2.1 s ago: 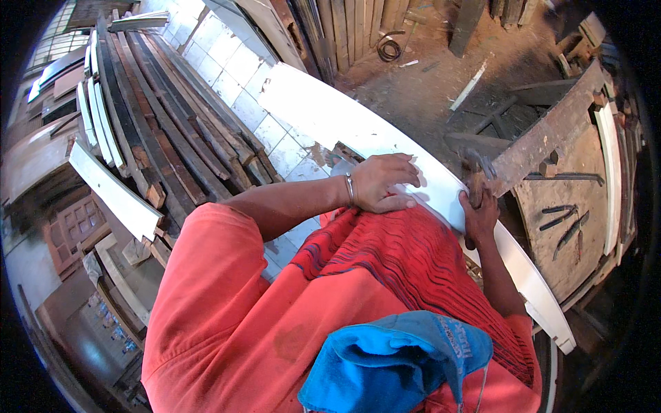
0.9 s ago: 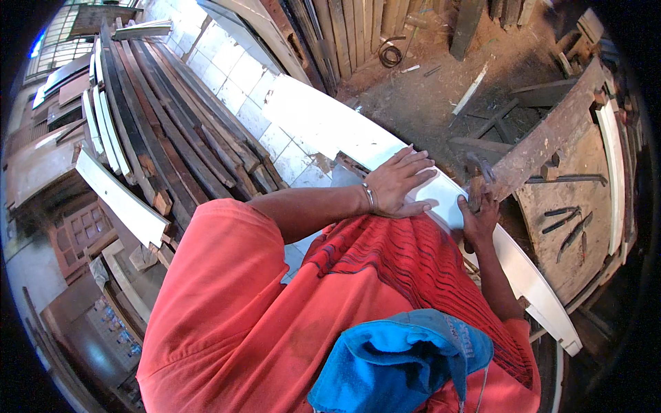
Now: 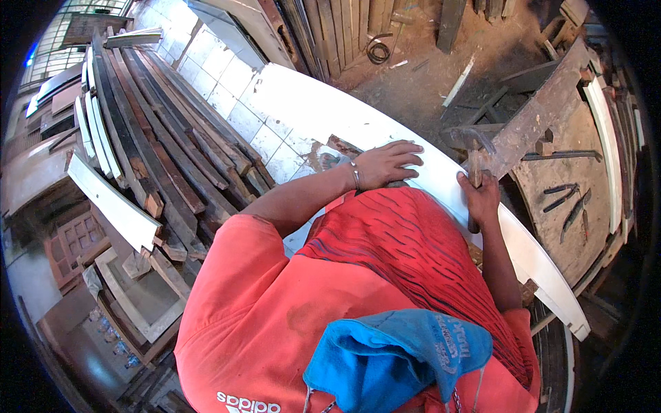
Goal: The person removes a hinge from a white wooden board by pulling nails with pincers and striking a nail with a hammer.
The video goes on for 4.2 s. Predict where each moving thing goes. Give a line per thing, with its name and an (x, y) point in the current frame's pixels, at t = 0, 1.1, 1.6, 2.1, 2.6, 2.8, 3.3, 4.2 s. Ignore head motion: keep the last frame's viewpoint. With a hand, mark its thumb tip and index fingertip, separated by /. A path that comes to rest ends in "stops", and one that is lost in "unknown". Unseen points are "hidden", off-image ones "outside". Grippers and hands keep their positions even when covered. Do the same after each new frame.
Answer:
claw hammer with wooden handle: (475, 167) (480, 163) (481, 177) (428, 242) (406, 240) (411, 237) (389, 235) (383, 231)
long metal nail used as a punch: hidden hidden (387, 204) (360, 191) (329, 177) (318, 145) (325, 127) (327, 132)
left hand: (406, 184)/(414, 175) (377, 183)/(386, 177) (379, 203)/(393, 200) (340, 154)/(344, 140) (335, 190)/(339, 184) (319, 143)/(325, 132) (324, 123)/(331, 111) (329, 138)/(333, 131)
right hand: (460, 177)/(474, 177) (465, 173)/(480, 171) (464, 178)/(484, 180) (410, 238)/(421, 239) (386, 237)/(396, 237) (385, 237)/(398, 233) (360, 233)/(381, 223) (353, 233)/(372, 220)

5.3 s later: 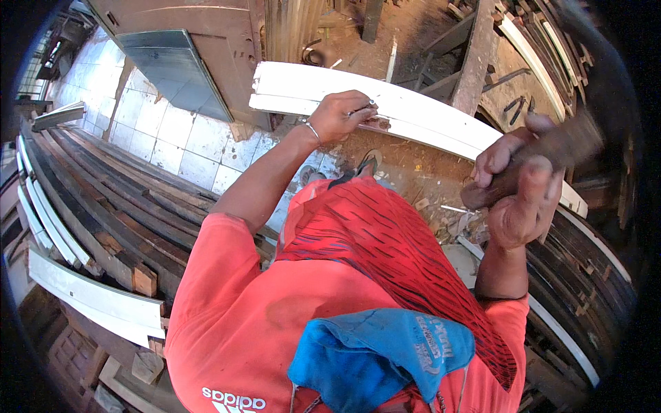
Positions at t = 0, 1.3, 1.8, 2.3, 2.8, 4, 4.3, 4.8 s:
claw hammer with wooden handle: (563, 147) (464, 129) (447, 110) (432, 116) (432, 113) (448, 110) (450, 118) (459, 149)
long white wooden board: (432, 122) (426, 118) (418, 126) (409, 130) (412, 127) (421, 120) (424, 117) (437, 122)
long metal nail used as a punch: (362, 107) (367, 101) hidden hidden hidden (368, 156) (331, 98) (344, 87)
left hand: (371, 114)/(371, 109) (375, 106)/(370, 101) (359, 116)/(348, 117) (335, 128)/(320, 132) (323, 125)/(305, 123) (366, 154)/(358, 151) (334, 122)/(340, 111) (345, 102)/(340, 97)
right hand: (504, 158)/(493, 117) (439, 141)/(446, 149) (438, 119)/(448, 105) (429, 127)/(431, 108) (429, 125)/(431, 104) (440, 119)/(445, 110) (438, 125)/(450, 113) (440, 156)/(448, 138)

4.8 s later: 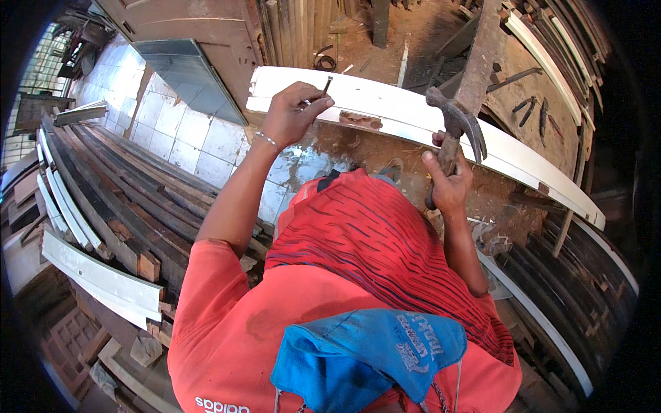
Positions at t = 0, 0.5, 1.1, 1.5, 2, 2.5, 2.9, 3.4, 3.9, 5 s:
claw hammer with wooden handle: (449, 147) (437, 154) (437, 145) (431, 137) (421, 104) (467, 84) (433, 111) (437, 112) (444, 126) (452, 140)
long metal nail used as a punch: (326, 88) (353, 92) (357, 93) (359, 100) (358, 97) (362, 98) (364, 101) (362, 74) (370, 94) (346, 88)
left hand: (327, 102)/(324, 98) (362, 92)/(354, 89) (362, 101)/(356, 98) (363, 109)/(358, 103) (363, 108)/(358, 103) (366, 109)/(363, 103) (367, 111)/(364, 105) (360, 92)/(355, 89) (369, 99)/(368, 98) (340, 76)/(337, 73)
right hand: (427, 154)/(438, 135) (415, 167)/(426, 145) (416, 160)/(425, 137) (414, 153)/(419, 134) (413, 120)/(415, 115) (435, 111)/(431, 93) (415, 124)/(415, 120) (427, 118)/(424, 128) (433, 134)/(430, 139) (441, 147)/(439, 154)

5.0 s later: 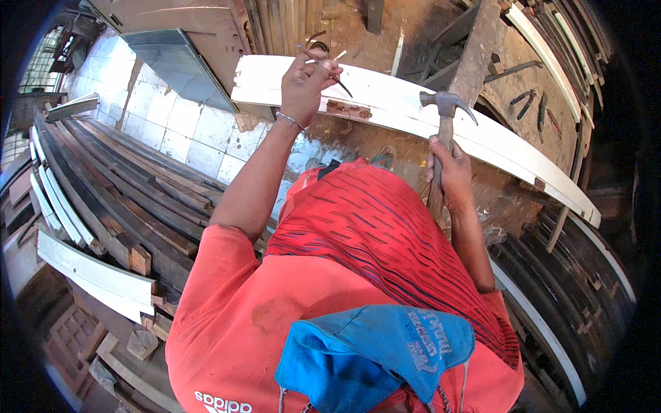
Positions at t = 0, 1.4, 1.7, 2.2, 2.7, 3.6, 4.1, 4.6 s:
claw hammer with wooden handle: (445, 132) (505, 120) (474, 112) (553, 160) (527, 180) (449, 121) stops
long metal nail used as a punch: (333, 76) (363, 93) (363, 95) (364, 96) (367, 98) (359, 103) hidden hidden
left hand: (328, 64)/(325, 60) (360, 105)/(368, 98) (360, 106)/(365, 98) (361, 108)/(367, 99) (363, 109)/(370, 103) (359, 45)/(373, 61) (385, 61)/(397, 89) (414, 76)/(404, 82)
right hand: (434, 139)/(431, 146) (459, 147)/(462, 99) (457, 132)/(441, 126) (519, 166)/(508, 127) (496, 173)/(481, 151) (454, 136)/(461, 121) (444, 136)/(445, 98) (442, 138)/(444, 101)

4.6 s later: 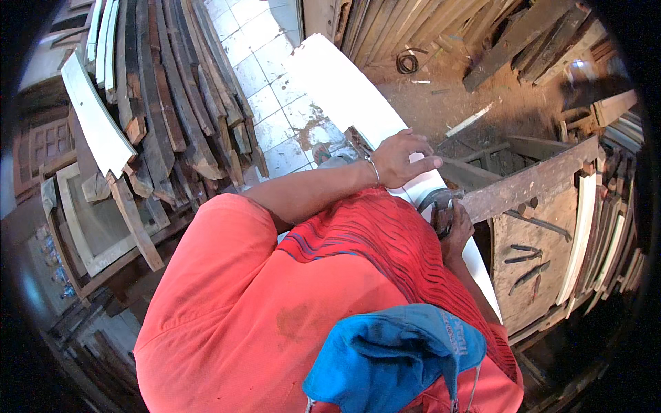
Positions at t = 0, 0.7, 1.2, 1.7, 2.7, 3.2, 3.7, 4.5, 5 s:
claw hammer with wooden handle: (442, 215) (440, 217) (437, 213) (439, 212) (443, 224) (413, 215) (416, 266) (436, 285) (419, 347)
long white wooden board: (426, 186) (429, 193) (453, 239) (456, 251) (423, 192) stops
long metal nail used as a punch: hidden hidden hidden hidden (337, 114) (348, 122) (361, 133) (355, 132) (355, 132)
left hand: (438, 167)/(430, 161) (405, 202)/(408, 188) (382, 192)/(392, 183) (398, 180)/(399, 173) (332, 100)/(342, 91) (352, 126)/(361, 122) (362, 139)/(370, 137) stops
right hand: (428, 224)/(456, 199) (425, 226)/(454, 200) (420, 221)/(451, 195) (422, 221)/(456, 203) (427, 222)/(423, 229) (387, 223)/(398, 221) (363, 244)/(387, 223) (380, 276)/(403, 233) (357, 252)/(380, 234)

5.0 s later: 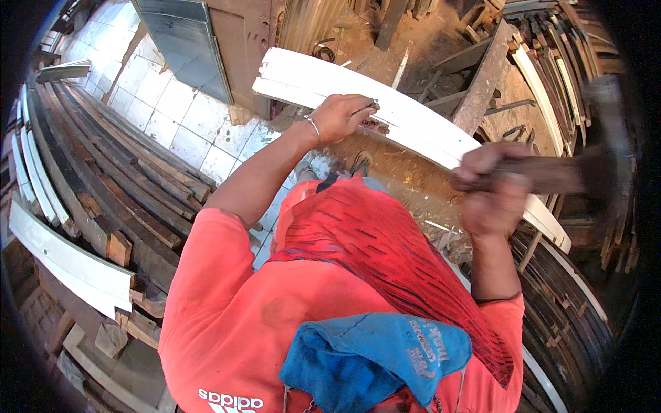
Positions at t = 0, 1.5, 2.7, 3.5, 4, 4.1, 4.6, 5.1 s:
claw hammer with wooden handle: (553, 174) (455, 148) (453, 153) (454, 160) (461, 156) (507, 172) (535, 218) (492, 198)
long metal nail used as a punch: (368, 105) hidden (371, 97) (391, 108) (391, 114) stops
left hand: (371, 112)/(373, 108) (434, 145)/(411, 150) (377, 95)/(376, 93) (390, 118)/(389, 113) (387, 123)/(393, 116) (386, 124)/(391, 116) (389, 126)/(394, 119) (391, 127)/(396, 119)
right hand: (473, 161)/(466, 146) (445, 149)/(458, 140) (437, 158)/(450, 145) (435, 167)/(442, 153) (454, 170)/(440, 174) (498, 179)/(479, 173) (520, 218)/(509, 189) (453, 186)/(447, 182)

